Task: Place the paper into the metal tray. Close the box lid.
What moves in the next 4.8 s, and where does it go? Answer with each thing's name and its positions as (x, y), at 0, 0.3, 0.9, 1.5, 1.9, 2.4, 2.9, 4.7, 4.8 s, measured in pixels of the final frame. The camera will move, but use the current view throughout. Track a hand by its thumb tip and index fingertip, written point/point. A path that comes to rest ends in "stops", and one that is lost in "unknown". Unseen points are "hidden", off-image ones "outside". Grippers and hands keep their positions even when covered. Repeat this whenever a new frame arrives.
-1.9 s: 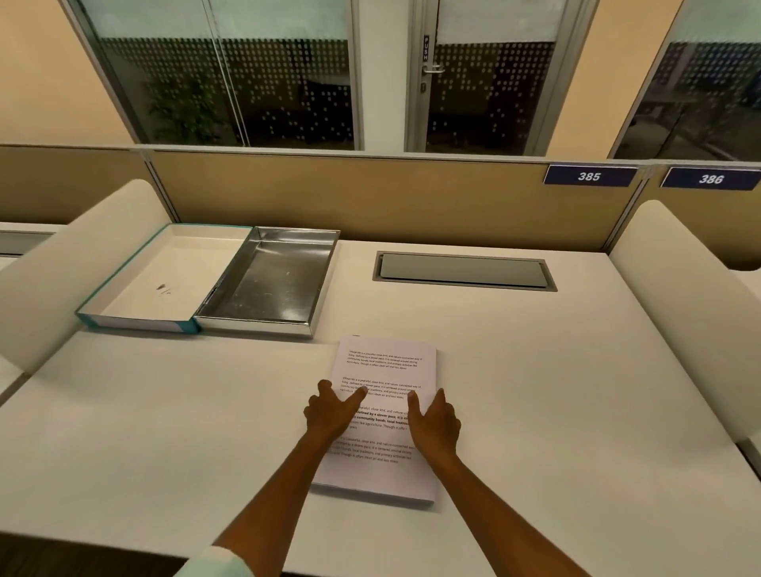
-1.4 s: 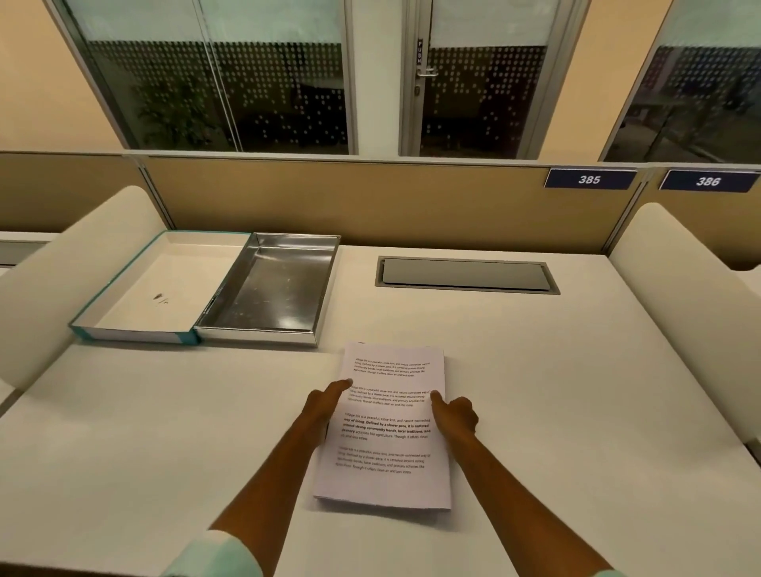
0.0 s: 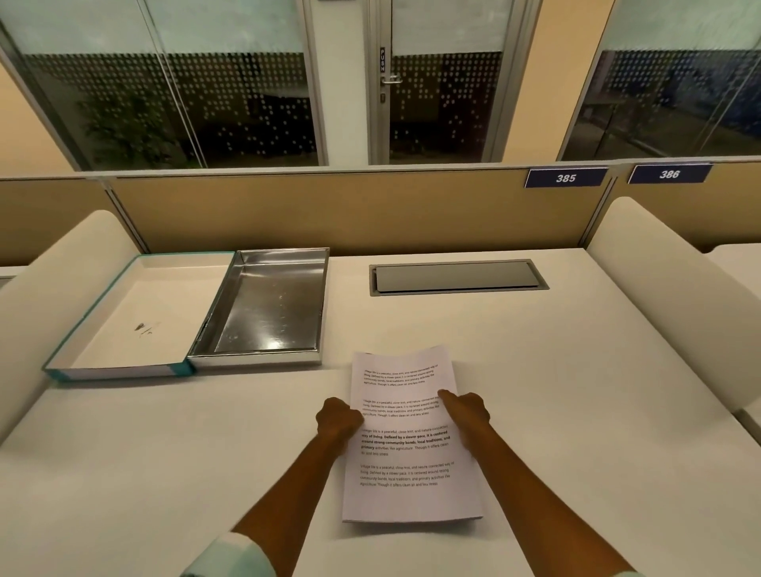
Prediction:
stack of printed paper: (408, 431) (408, 433) (406, 427) (351, 357) (294, 327) (273, 299) (269, 300) (264, 298) (264, 297)
left hand: (363, 417)/(356, 418) (364, 422)/(358, 420) (362, 421)/(357, 415) (307, 347)/(303, 345) (253, 318)/(251, 318) (237, 290)/(232, 293) (238, 290)/(233, 293) (234, 324)/(230, 327) (235, 325)/(231, 323)
right hand: (442, 393)/(446, 404) (451, 413)/(451, 418) (449, 415)/(453, 419) (393, 345)/(402, 347) (335, 311)/(344, 313) (307, 283)/(317, 284) (301, 284)/(312, 285) (296, 304)/(299, 323) (297, 303)/(297, 327)

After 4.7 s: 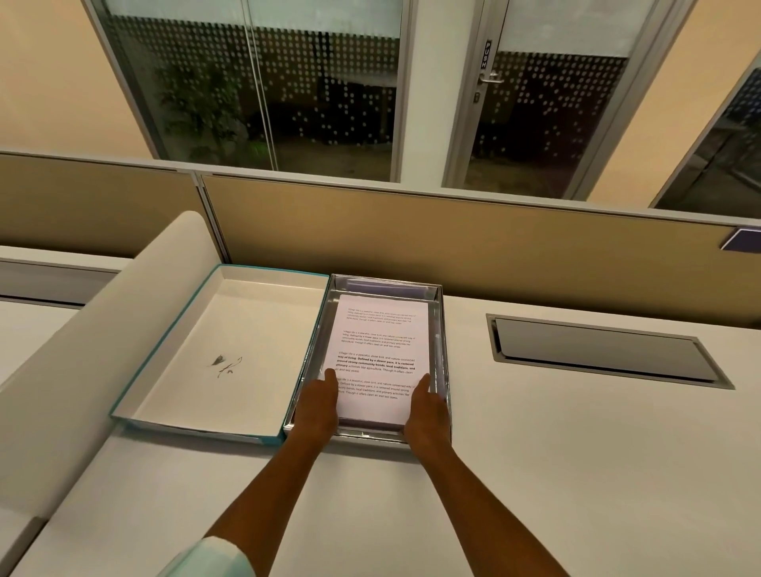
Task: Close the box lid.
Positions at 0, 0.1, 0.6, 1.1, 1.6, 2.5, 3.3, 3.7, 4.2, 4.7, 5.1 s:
teal and white box lid: (233, 353) (233, 353) (233, 353) (233, 353) (233, 353) (230, 347) (337, 307) (369, 334) (373, 338) (375, 347) (378, 349)
left hand: (341, 390)/(332, 389) (341, 390)/(332, 383) (340, 393)/(329, 386) (343, 368)/(342, 383) (261, 395)/(261, 405) (243, 423)/(238, 421) (305, 415)/(278, 383) (326, 444)/(330, 401) (344, 443)/(310, 394) (303, 406)/(294, 399) (327, 389)/(309, 363)
right hand: (423, 376)/(416, 395) (424, 376)/(414, 400) (425, 400)/(424, 393) (398, 400)/(426, 374) (451, 407)/(462, 392) (447, 430)/(447, 423) (445, 432)/(445, 425) (457, 412)/(451, 407) (442, 392)/(438, 402) (447, 409)/(444, 416) (424, 399)/(449, 372)

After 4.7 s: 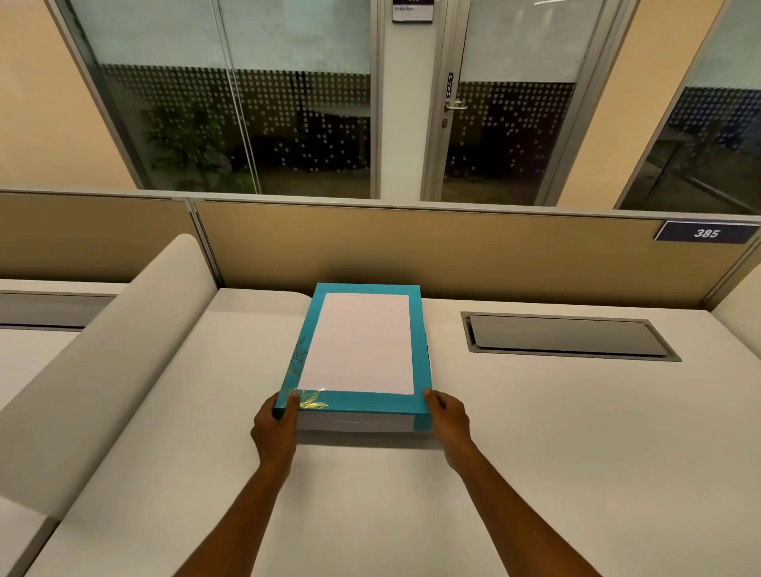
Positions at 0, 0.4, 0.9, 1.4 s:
left hand: (297, 396)/(288, 393) (318, 382)/(301, 361) (344, 376)/(328, 347) (349, 377)/(331, 346)
right hand: (425, 390)/(424, 398) (405, 383)/(427, 360) (377, 369)/(401, 340) (374, 373)/(400, 343)

